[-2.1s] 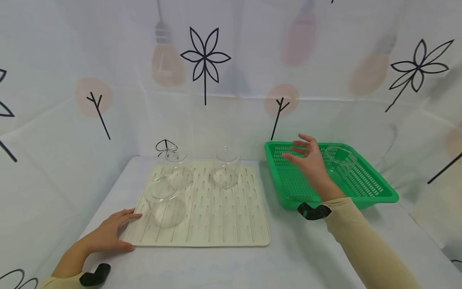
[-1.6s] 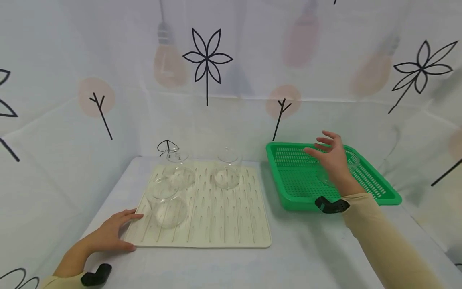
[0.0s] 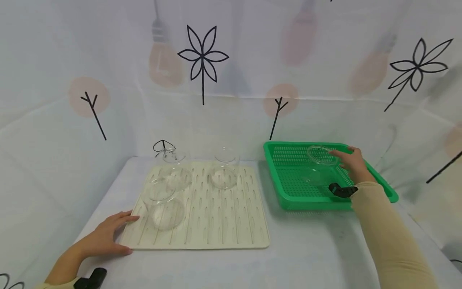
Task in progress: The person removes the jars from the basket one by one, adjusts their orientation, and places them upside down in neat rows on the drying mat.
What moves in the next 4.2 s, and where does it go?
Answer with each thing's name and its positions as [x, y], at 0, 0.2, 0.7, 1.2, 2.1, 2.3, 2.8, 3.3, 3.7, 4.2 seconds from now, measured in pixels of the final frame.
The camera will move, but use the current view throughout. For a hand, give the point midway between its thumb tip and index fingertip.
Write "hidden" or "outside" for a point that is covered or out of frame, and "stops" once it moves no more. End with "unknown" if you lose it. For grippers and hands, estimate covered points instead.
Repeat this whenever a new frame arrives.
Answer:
clear plastic jar: [319, 165] [314, 166] [298, 167] [290, 163] [287, 157] [287, 156] [287, 156] [286, 156] [284, 159] [278, 161]
left hand: [141, 235] [141, 235] [141, 236] [141, 236] [141, 236] [141, 236] [142, 227] [146, 206] [156, 195] [177, 188]
right hand: [348, 149] [333, 156] [320, 165] [304, 159] [298, 148] [297, 148] [295, 149] [292, 151] [291, 154] [283, 159]

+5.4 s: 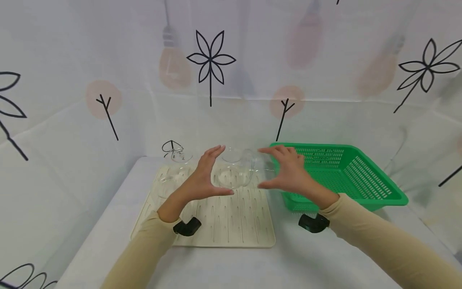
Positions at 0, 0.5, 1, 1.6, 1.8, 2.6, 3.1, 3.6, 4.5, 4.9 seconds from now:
clear plastic jar: [261, 169] [253, 172] [250, 173] [250, 170] [249, 169] [247, 167] [246, 169] stops
left hand: [235, 170] [247, 171] [246, 172] [239, 170] [237, 171] [234, 170] [236, 178] [240, 187] [205, 176] [187, 181]
right hand: [266, 169] [260, 173] [257, 172] [270, 165] [274, 167] [267, 181] [269, 174] [263, 172] [265, 169] [261, 171]

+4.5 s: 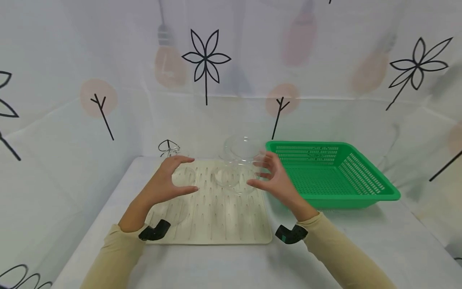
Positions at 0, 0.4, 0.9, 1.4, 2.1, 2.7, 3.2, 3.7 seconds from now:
clear plastic jar: [240, 165] [240, 168] [236, 178] [232, 190] [228, 195] stops
left hand: [202, 175] [184, 180] [166, 185] [158, 203] [151, 221] [150, 224] unknown
right hand: [261, 167] [257, 169] [252, 174] [247, 185] [243, 192] [246, 191] [255, 183] [268, 178]

